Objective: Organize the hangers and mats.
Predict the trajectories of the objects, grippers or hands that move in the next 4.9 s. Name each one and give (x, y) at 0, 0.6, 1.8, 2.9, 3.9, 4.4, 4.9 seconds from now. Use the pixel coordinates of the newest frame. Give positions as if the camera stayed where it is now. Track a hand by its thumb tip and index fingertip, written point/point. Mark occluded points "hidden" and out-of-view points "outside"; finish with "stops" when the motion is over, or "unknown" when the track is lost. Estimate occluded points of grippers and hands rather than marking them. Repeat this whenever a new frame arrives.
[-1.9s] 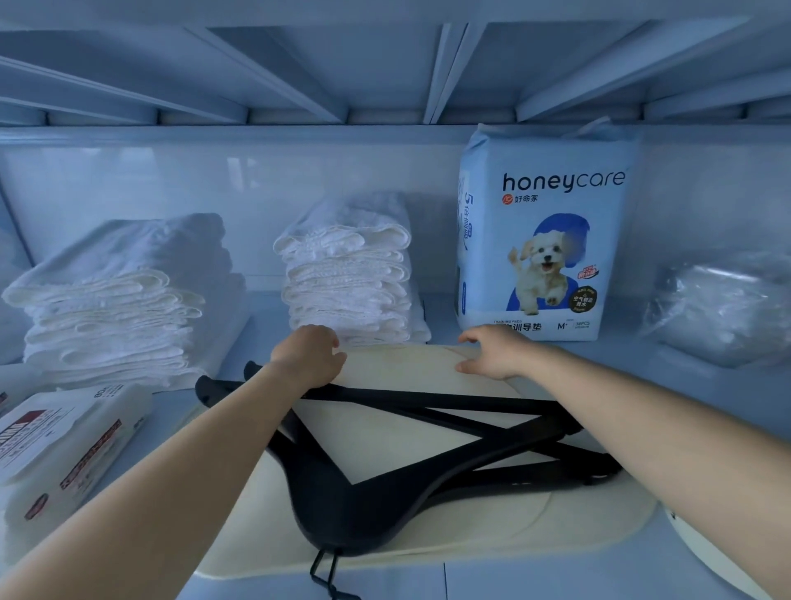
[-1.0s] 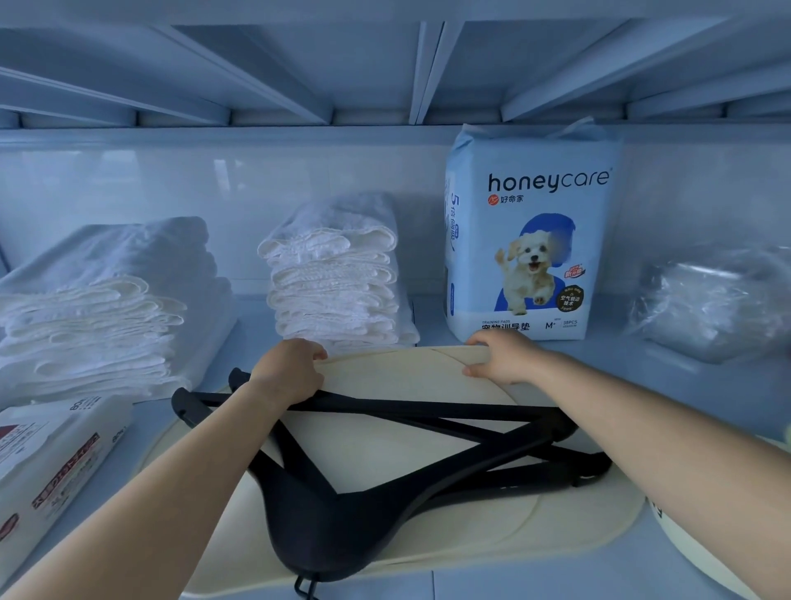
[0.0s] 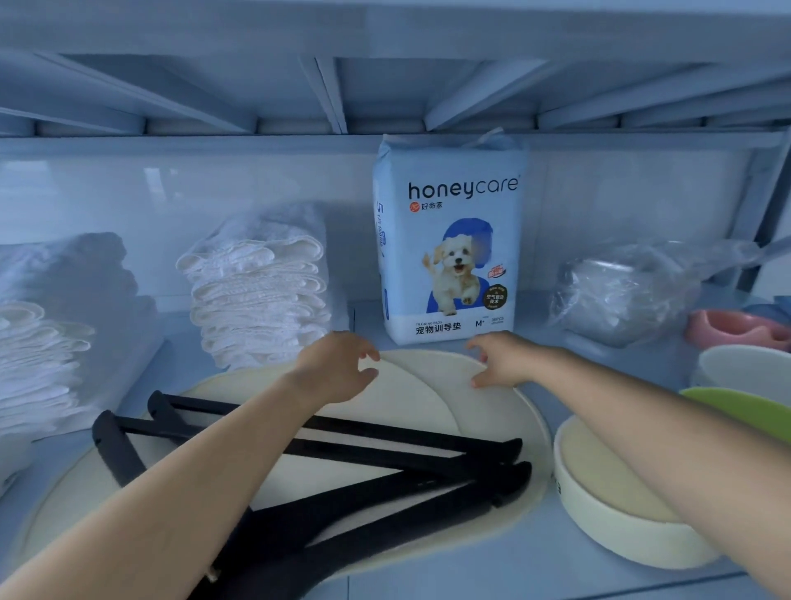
black clothes hangers: (315, 510) (315, 510) (315, 510) (315, 510) (315, 510) (303, 507) (326, 496)
cream oval mats: (328, 470) (328, 470) (328, 470) (337, 476) (308, 486) stops
left hand: (376, 363)/(378, 350) (420, 377)/(422, 370) (438, 392)/(436, 376) (262, 386)/(242, 368) (286, 427)/(293, 427) (281, 441)/(279, 435) (308, 424)/(317, 413)
right hand: (465, 381)/(467, 341) (492, 397)/(482, 372) (519, 405)/(509, 371) (348, 381)/(355, 366) (310, 477)/(319, 449) (314, 440)/(329, 435) (355, 428)/(350, 421)

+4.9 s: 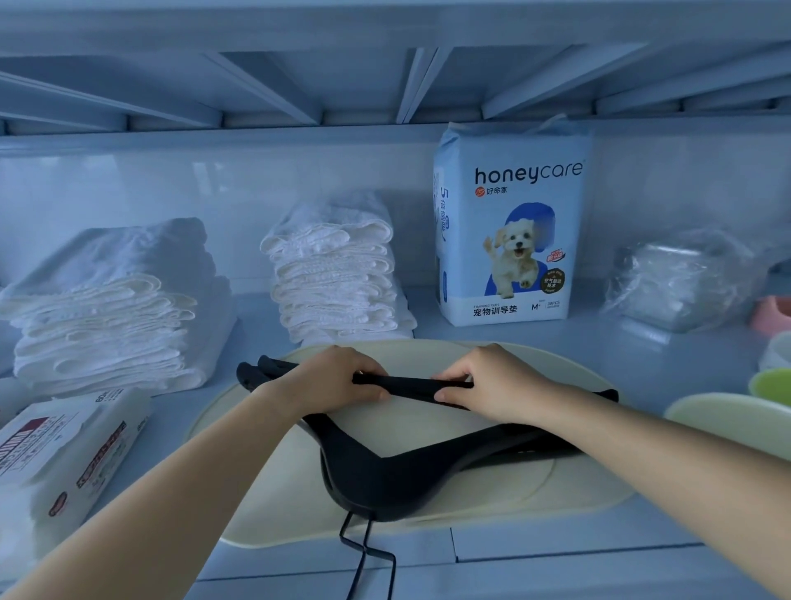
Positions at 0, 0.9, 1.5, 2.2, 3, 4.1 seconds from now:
black clothes hangers: (395, 460) (383, 439) (379, 444) (376, 430) (372, 442) (375, 450)
left hand: (389, 391)/(395, 382) (345, 394)/(343, 380) (356, 380)/(363, 376) (347, 371)/(354, 358) (363, 379)/(367, 364) (419, 385)/(424, 368)
right hand: (434, 394)/(427, 389) (410, 384)/(410, 371) (419, 382)/(419, 367) (405, 370)/(408, 355) (406, 378)/(400, 358) (446, 382)/(442, 363)

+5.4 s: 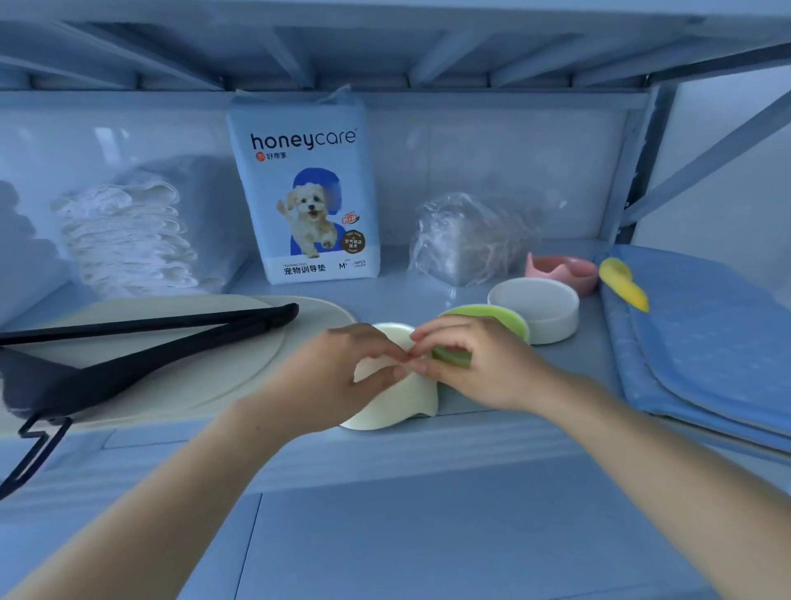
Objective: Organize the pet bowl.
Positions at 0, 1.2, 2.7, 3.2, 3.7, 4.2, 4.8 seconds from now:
cream cat-ear pet bowl: (389, 381) (385, 343) (361, 361) (357, 343) stops
left hand: (411, 368)/(417, 363) (389, 346)/(404, 320) (340, 335)/(351, 354) (357, 330)/(364, 328) (479, 342)/(484, 325) (517, 360)/(502, 343) (513, 396)/(511, 341)
right hand: (411, 367)/(409, 356) (408, 361)/(394, 300) (367, 322)/(358, 308) (404, 307)/(400, 289) (492, 335)/(492, 323) (510, 335)/(507, 322) (514, 336)/(509, 313)

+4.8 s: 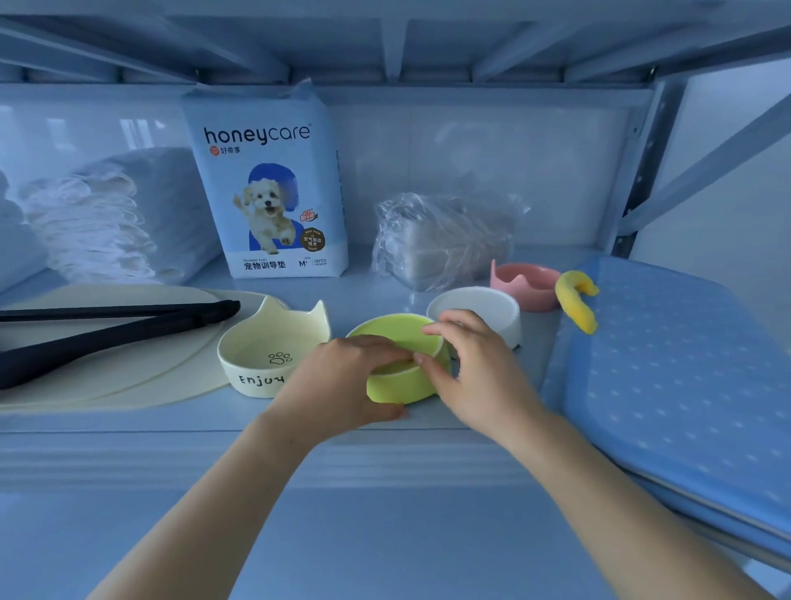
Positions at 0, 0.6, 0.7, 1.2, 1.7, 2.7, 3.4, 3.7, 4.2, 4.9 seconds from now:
green pet bowl: (398, 356) (395, 324) (397, 330) (387, 330) (385, 345) (385, 361) stops
white pet bowl: (476, 314) (476, 314) (476, 314) (476, 314) (476, 314) (476, 314) (468, 323) (473, 309) (492, 281) (468, 299)
left hand: (408, 415)/(417, 356) (392, 325)/(388, 316) (387, 308)/(383, 313) (353, 287)/(356, 277) (334, 311)/(341, 330) (420, 313)/(429, 309) (443, 301)/(449, 300) (454, 294)/(462, 293) (465, 273)/(477, 249) (447, 258)/(449, 267)
right hand: (417, 352)/(421, 326) (428, 331)/(432, 295) (424, 333)/(434, 282) (372, 391)/(380, 366) (389, 377)/(394, 380) (463, 319)/(459, 300) (477, 359)/(459, 321) (483, 329)/(470, 309) (495, 269)/(490, 258) (494, 283)/(483, 270)

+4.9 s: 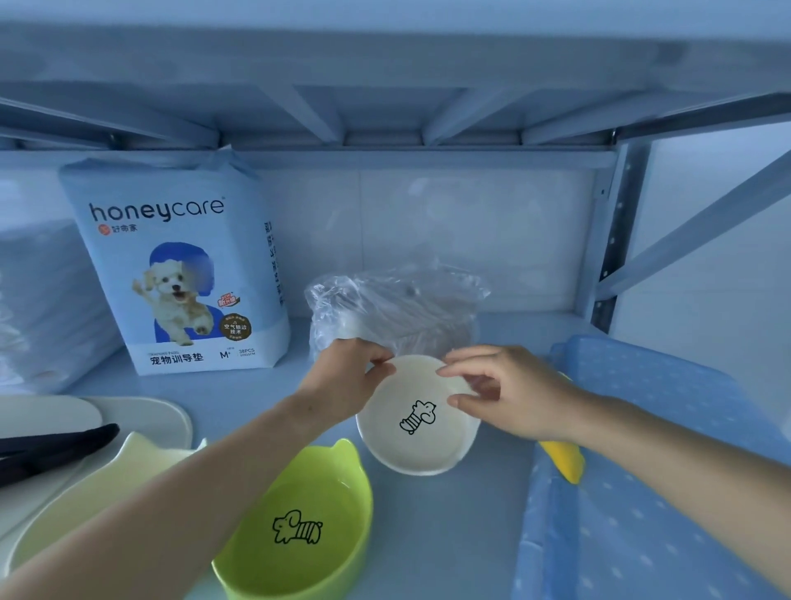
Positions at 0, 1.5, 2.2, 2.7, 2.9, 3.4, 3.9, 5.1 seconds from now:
white pet bowl: (418, 414) (413, 435) stops
container wrapped in clear plastic: (393, 312) (378, 334) (382, 330) (370, 327) (361, 332) (357, 320) (354, 312) (354, 312)
left hand: (389, 360)/(393, 369) (359, 324)/(360, 295) (367, 335)/(362, 308) (381, 339)/(378, 305) (368, 336)/(368, 296) (347, 326)/(346, 283) (374, 326)/(380, 301) (593, 475)/(598, 453)
right hand: (445, 403)/(433, 380) (385, 319)/(380, 286) (396, 315)/(391, 294) (408, 315)/(396, 285) (405, 320)/(392, 279) (394, 318)/(389, 272) (416, 336)/(410, 300) (641, 466)/(612, 442)

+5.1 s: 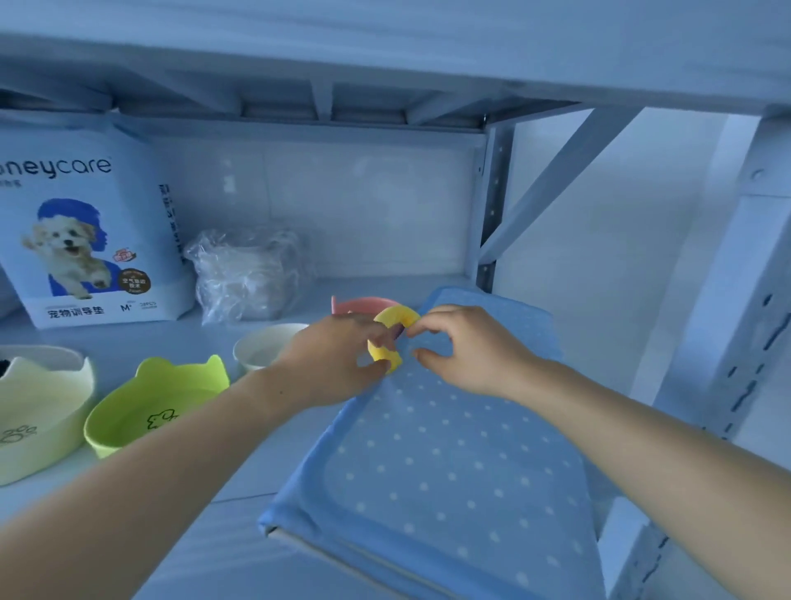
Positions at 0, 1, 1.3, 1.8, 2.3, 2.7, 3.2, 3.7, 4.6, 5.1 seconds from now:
folded blue dotted mat with yellow hook: (451, 452) (451, 452) (451, 452) (451, 452) (451, 452) (451, 452) (518, 432) (524, 421) (536, 432) (517, 439)
left hand: (387, 361)/(395, 348) (226, 267)/(232, 246) (235, 263)/(241, 247) (247, 265)/(244, 237) (349, 303)/(349, 274) (421, 408)/(421, 363) (490, 416)/(478, 377) (517, 412)/(507, 372) (534, 424)/(512, 388) (476, 481)/(491, 464)
right hand: (417, 351)/(401, 338) (260, 261)/(264, 256) (270, 260)/(272, 261) (279, 255)/(275, 246) (367, 308)/(363, 305) (445, 409)/(437, 384) (511, 420)/(491, 379) (521, 411)/(516, 374) (540, 425)/(529, 394) (547, 477)/(533, 449)

